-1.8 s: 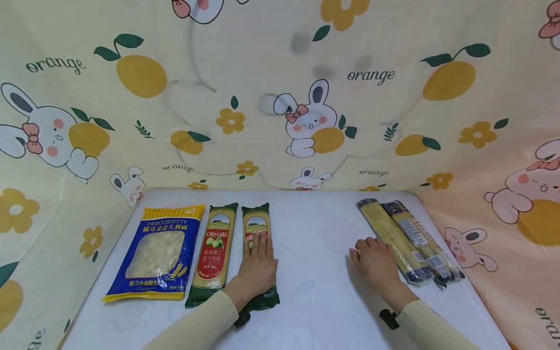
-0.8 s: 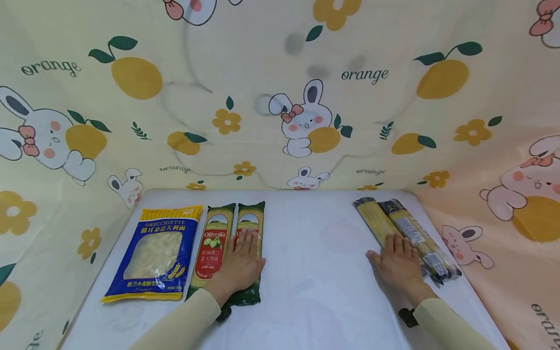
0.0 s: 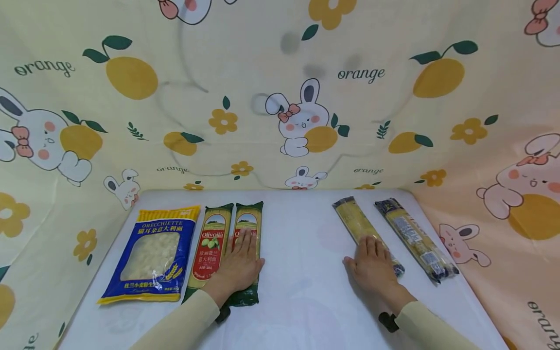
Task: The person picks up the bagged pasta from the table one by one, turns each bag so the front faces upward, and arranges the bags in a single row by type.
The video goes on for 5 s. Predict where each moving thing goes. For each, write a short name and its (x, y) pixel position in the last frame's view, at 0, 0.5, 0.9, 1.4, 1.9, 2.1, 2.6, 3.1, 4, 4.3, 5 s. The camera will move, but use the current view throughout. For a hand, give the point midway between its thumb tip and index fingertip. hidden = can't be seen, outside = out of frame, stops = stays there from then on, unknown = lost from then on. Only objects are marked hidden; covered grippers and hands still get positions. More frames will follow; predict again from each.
La Sicilia spaghetti bag with navy label: (367, 236) (313, 248) (306, 250) (297, 257) (298, 261) (301, 261) (299, 261) (300, 258) (305, 248) (320, 231) (316, 230)
right hand: (359, 247) (310, 265) (316, 270) (302, 285) (322, 288) (329, 294) (324, 296) (323, 296) (322, 293) (331, 280) (323, 280)

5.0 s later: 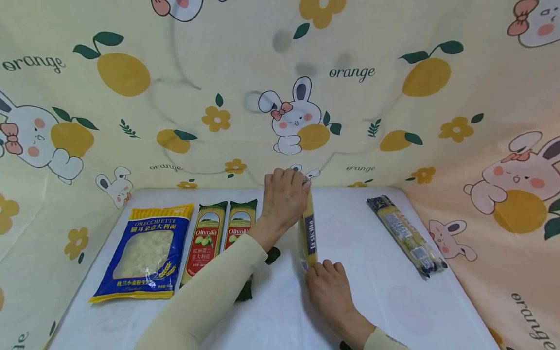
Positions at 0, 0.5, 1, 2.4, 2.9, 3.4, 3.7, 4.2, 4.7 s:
La Sicilia spaghetti bag with navy label: (308, 227) (301, 232) (301, 232) (281, 243) (278, 244) (279, 245) (279, 245) (279, 249) (275, 249)
left hand: (310, 182) (301, 181) (302, 183) (271, 190) (269, 192) (272, 193) (271, 193) (275, 200) (290, 236)
right hand: (316, 276) (325, 269) (317, 266) (304, 274) (300, 271) (300, 270) (300, 269) (301, 271) (293, 277)

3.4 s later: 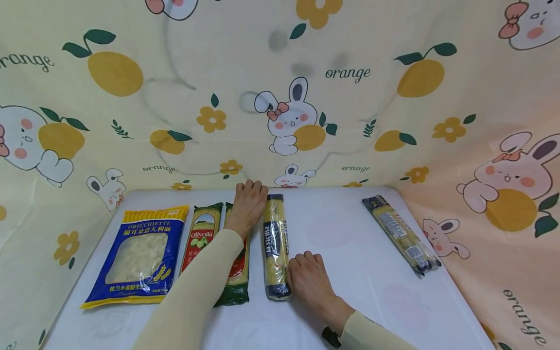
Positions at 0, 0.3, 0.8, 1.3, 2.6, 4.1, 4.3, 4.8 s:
clear spaghetti bag with dark ends and gold print: (401, 234) (401, 234) (401, 234) (401, 234) (400, 232) (346, 240) (338, 244) (322, 250)
left hand: (268, 194) (267, 194) (271, 201) (287, 236) (286, 244) unknown
right hand: (298, 271) (297, 270) (298, 272) (290, 278) (379, 227) (342, 250) (334, 256) (323, 263)

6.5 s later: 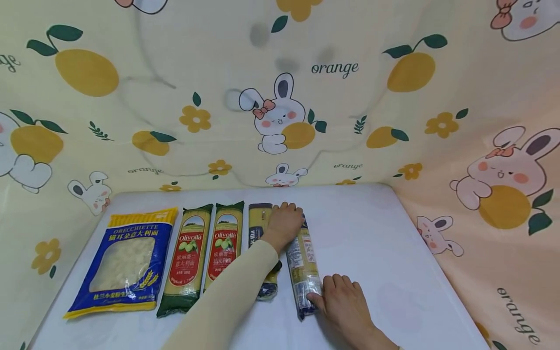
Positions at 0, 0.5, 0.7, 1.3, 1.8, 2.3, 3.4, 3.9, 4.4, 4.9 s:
clear spaghetti bag with dark ends and gold print: (303, 262) (303, 264) (303, 259) (301, 241) (305, 233) (303, 228) (298, 232) (300, 240) stops
left hand: (307, 216) (306, 213) (307, 208) (304, 190) (309, 183) (302, 183) (290, 185) stops
right hand: (323, 295) (320, 295) (320, 295) (319, 285) (321, 277) (312, 272) (318, 269) (321, 275) stops

